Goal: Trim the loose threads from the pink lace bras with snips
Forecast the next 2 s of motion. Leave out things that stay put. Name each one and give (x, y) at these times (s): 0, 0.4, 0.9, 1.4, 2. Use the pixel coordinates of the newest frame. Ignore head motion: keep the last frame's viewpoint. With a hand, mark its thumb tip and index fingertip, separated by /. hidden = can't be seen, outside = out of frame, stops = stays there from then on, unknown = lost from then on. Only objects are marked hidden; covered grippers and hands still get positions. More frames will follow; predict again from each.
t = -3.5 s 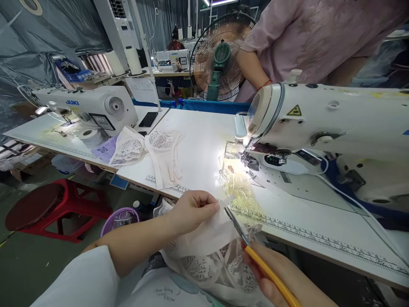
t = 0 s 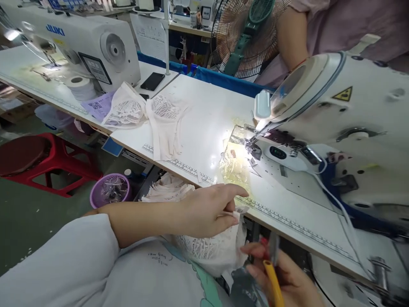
scissors with orange and red handles: hidden (280, 229) (276, 222) (261, 247) (262, 248)
pale pink lace bra: (208, 243) (218, 248) (214, 238) (207, 232) (207, 230)
left hand: (235, 220)/(245, 199) (246, 226)/(266, 203) (249, 224)/(233, 224) (241, 216)/(227, 215) (243, 217)/(225, 211)

